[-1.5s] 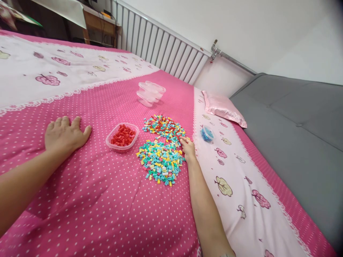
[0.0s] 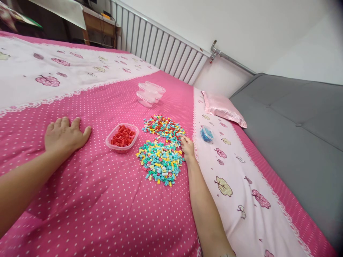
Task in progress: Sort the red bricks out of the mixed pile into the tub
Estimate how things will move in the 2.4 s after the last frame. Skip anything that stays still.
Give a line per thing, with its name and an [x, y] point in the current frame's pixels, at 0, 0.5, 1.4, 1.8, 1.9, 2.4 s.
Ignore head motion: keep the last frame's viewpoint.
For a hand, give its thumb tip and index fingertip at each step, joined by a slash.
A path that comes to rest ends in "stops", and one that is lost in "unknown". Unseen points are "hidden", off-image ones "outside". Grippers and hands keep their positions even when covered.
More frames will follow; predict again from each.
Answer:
right hand: [182, 138]/[180, 135] [177, 140]/[176, 137] [180, 139]/[181, 139] [197, 138]/[196, 140] [198, 138]/[197, 141] [182, 147]/[185, 147]

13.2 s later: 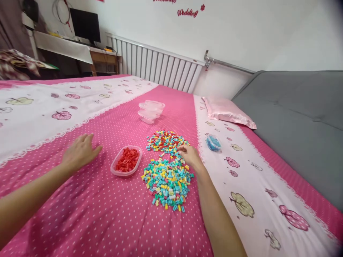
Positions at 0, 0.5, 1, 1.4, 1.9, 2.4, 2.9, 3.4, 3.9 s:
left hand: [102, 144]/[92, 134] [114, 146]/[108, 140] [113, 146]/[107, 141] stops
right hand: [180, 153]/[177, 150] [186, 164]/[182, 162] [188, 156]/[183, 154] [188, 156]/[185, 155] [184, 158]/[183, 158] [188, 141]/[189, 140] [177, 159]/[177, 158] [177, 154]/[178, 154] [182, 144]/[182, 142]

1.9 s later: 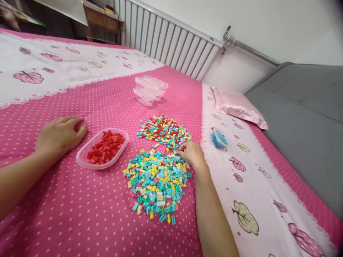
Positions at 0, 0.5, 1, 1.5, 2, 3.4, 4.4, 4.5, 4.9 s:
few small red bricks: hidden [187, 134] [186, 136] [185, 139] [184, 141] hidden [188, 137] [185, 141] hidden
right hand: [181, 152]/[179, 152] [189, 132]/[192, 130] [172, 153]/[173, 151] [172, 146]/[174, 147] [181, 135]/[182, 133] [176, 143]/[176, 141] [193, 130]/[191, 129] [185, 132]/[182, 131] [156, 150]/[148, 149]

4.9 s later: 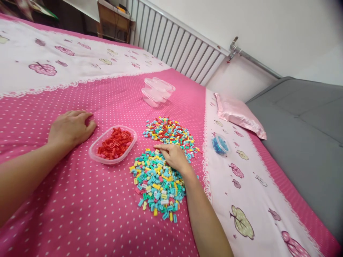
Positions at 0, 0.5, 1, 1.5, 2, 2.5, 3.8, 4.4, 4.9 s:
right hand: [161, 149]/[154, 148] [162, 151]/[158, 148] [160, 153]/[160, 151] [163, 151]/[162, 151] [180, 139]/[175, 137] [152, 151]/[156, 164] [184, 159]/[178, 159] [185, 153]/[177, 150] [184, 149]/[178, 144]

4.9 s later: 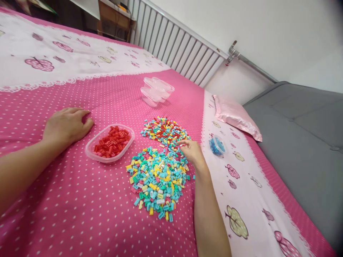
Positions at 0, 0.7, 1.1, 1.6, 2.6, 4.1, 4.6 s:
few small red bricks: hidden hidden hidden [199, 134] hidden hidden [189, 140]
right hand: [182, 149]/[176, 144] [177, 148]/[177, 148] [176, 149]/[176, 150] [199, 133]/[199, 133] [188, 141]/[183, 147] [183, 146]/[184, 146] [190, 133]/[190, 135]

